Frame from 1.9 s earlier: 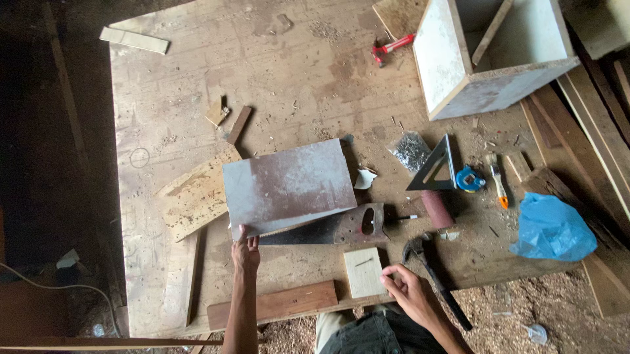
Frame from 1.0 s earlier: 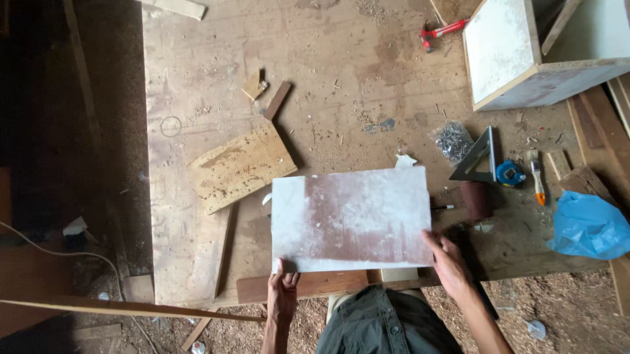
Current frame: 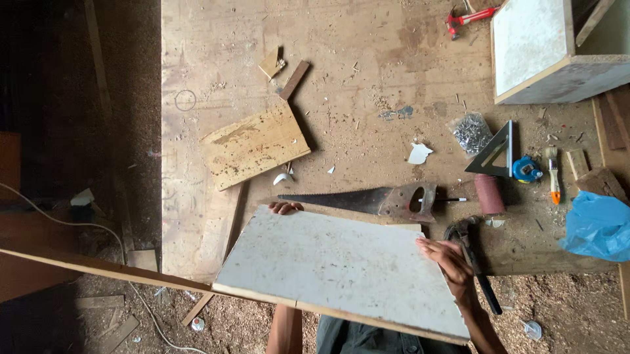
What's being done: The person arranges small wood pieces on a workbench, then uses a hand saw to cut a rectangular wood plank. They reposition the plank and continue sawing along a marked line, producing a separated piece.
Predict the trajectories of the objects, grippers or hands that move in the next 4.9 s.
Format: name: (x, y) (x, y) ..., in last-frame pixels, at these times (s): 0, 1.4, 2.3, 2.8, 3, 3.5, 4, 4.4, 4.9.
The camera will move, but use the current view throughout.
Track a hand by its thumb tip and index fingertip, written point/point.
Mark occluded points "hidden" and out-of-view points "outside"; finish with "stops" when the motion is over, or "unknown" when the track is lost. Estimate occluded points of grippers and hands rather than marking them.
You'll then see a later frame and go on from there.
white and maroon panel: (340, 270) (379, 13) outside outside outside outside stops
reddish-brown plank: (291, 238) (291, 238) (291, 238) (291, 238) (291, 238) (291, 238) (287, 238) (303, 233) (496, 45)
left hand: (268, 217)/(280, 204) (313, 225)/(310, 226) (322, 235)/(318, 239) (324, 252)/(316, 247) (316, 259)/(310, 240) (307, 257)/(307, 227) (316, 263)/(325, 226) (332, 261)/(346, 246) (343, 269)/(349, 243)
right hand: (429, 253)/(423, 247) (398, 83)/(396, 85) (438, 113)/(435, 117) (535, 52)/(531, 56) (520, 57)/(514, 60) (393, 207)/(390, 206) (344, 255)/(333, 222) (338, 278)/(358, 251) (465, 119)/(518, 119)

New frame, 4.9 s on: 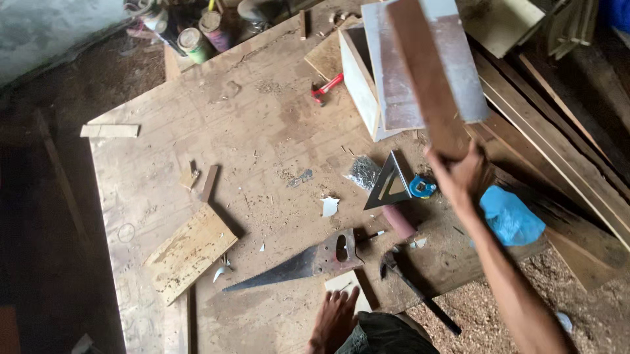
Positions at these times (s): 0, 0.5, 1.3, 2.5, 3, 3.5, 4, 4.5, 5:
reddish-brown plank: (429, 79) (459, 24) (413, 38) stops
small pale square wood block: (348, 292) (348, 292) (360, 259) (214, 214) (161, 192) (152, 199) (140, 198) (171, 183) (175, 182)
wide tan wooden board: (191, 253) (191, 253) (191, 253) (191, 253) (155, 204) (140, 216) (102, 190) (103, 181) (126, 190)
left hand: (358, 317)/(357, 288) (354, 287)/(344, 273) (343, 257)/(343, 256) (160, 261)/(142, 266) (152, 244)/(150, 255) (138, 263)/(146, 262) (141, 229)/(138, 229) (146, 217)/(143, 219) (146, 228)/(143, 228)
right hand: (424, 150)/(471, 136) (448, 76)/(494, 44) (363, 270)/(375, 248) (262, 210)/(271, 208) (211, 181)/(223, 184) (204, 189)/(216, 193) (203, 195)/(212, 200) (226, 188)/(227, 181) (228, 188)/(227, 188)

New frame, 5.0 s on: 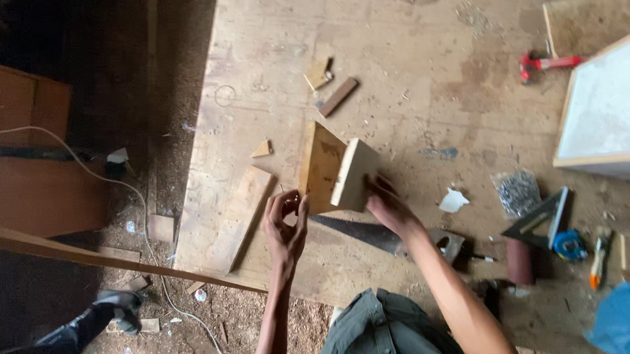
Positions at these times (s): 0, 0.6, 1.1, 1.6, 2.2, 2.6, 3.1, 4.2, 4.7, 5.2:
small pale square wood block: (355, 175) (369, 204) hidden hidden hidden hidden hidden hidden hidden hidden
wide tan wooden board: (321, 167) (323, 180) (373, 223) (425, 254) outside outside stops
pale narrow plank: (242, 218) (242, 218) (242, 218) (242, 218) (242, 218) (242, 218) (242, 218) (394, 312) (531, 296) outside
left hand: (305, 200)/(298, 195) (306, 210)/(295, 208) (368, 263)/(376, 253) outside/(388, 333) (401, 301)/(401, 289) (393, 294)/(392, 283) (280, 213)/(248, 199) (380, 333)/(385, 294) (398, 313)/(394, 288) (408, 290)/(415, 288)
right hand: (371, 185)/(365, 182) (368, 201)/(377, 207) (434, 240)/(408, 231) (461, 294)/(460, 277) outside outside (430, 294)/(431, 281) (472, 326)/(464, 316) outside outside

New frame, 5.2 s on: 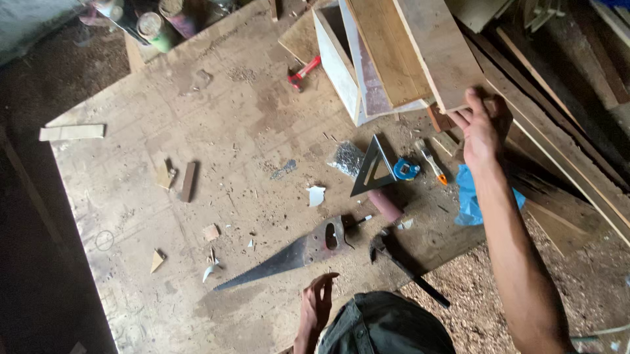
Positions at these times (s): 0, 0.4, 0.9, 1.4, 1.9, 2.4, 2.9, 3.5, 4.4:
pale narrow plank: (441, 44) (427, 43) (427, 43) (427, 43) hidden hidden hidden hidden hidden
paintbrush with orange-tipped handle: (431, 161) (431, 161) (431, 161) (400, 98) (388, 144) (350, 285) (340, 295) (368, 289) (344, 324)
left hand: (328, 281)/(334, 276) (315, 234)/(313, 232) (329, 167)/(323, 162) (312, 285)/(310, 283) (319, 294)/(316, 295) (327, 352)/(321, 349) outside outside outside
right hand: (469, 92)/(481, 90) (453, 135)/(466, 137) (409, 201)/(411, 201) (402, 128)/(404, 116) (414, 160)/(417, 156) (369, 275)/(370, 275) (374, 292)/(369, 295) (395, 287)/(391, 291) (375, 324)/(375, 331)

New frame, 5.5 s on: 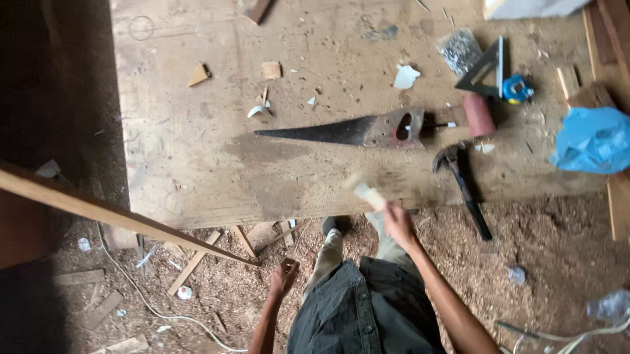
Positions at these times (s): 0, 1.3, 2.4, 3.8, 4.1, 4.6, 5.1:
paintbrush with orange-tipped handle: (372, 197) (340, 221) (318, 157) (281, 253) (278, 240) (285, 256) (295, 221)
left hand: (299, 259)/(298, 261) (308, 258)/(309, 262) (341, 239)/(340, 243) (279, 310)/(281, 311) (278, 310)/(281, 310) (276, 307)/(281, 307) (276, 300)/(278, 300)
right hand: (386, 206)/(380, 210) (358, 216)/(358, 222) (327, 166)/(325, 167) (297, 248)/(299, 255) (286, 245)/(289, 249) (304, 245)/(304, 250) (314, 229)/(313, 235)

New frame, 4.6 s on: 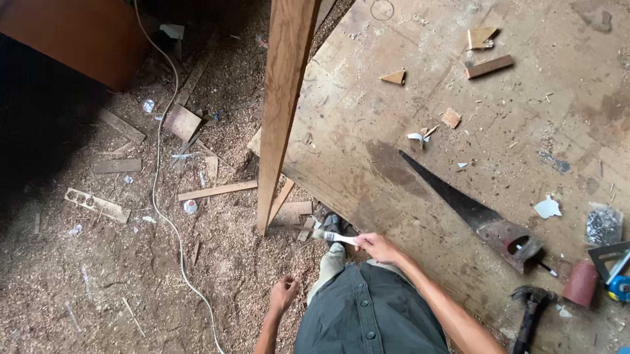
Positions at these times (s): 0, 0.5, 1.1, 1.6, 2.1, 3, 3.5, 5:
paintbrush with orange-tipped handle: (338, 237) (367, 213) (396, 200) (376, 196) (357, 196) (391, 180) (444, 196) (455, 215)
hand saw: (475, 215) (475, 215) (475, 215) (475, 215) (447, 167) (583, 176) (587, 185) (587, 185)
black claw hammer: (528, 319) (528, 319) (528, 319) (528, 319) (528, 319) (528, 319) (476, 247) (589, 203)
left hand: (297, 277)/(298, 280) (303, 271)/(301, 272) (317, 257)/(312, 259) (388, 205)/(393, 211) (365, 207)/(367, 217) (385, 189)/(381, 198) (441, 200)/(431, 210) (456, 221)/(447, 230)
right hand: (363, 239)/(359, 243) (382, 230)/(377, 235) (401, 217)/(396, 220) (393, 221)/(389, 227) (477, 207)/(486, 198) (551, 228)/(567, 235) (477, 261)/(496, 264) (445, 241)/(450, 236)

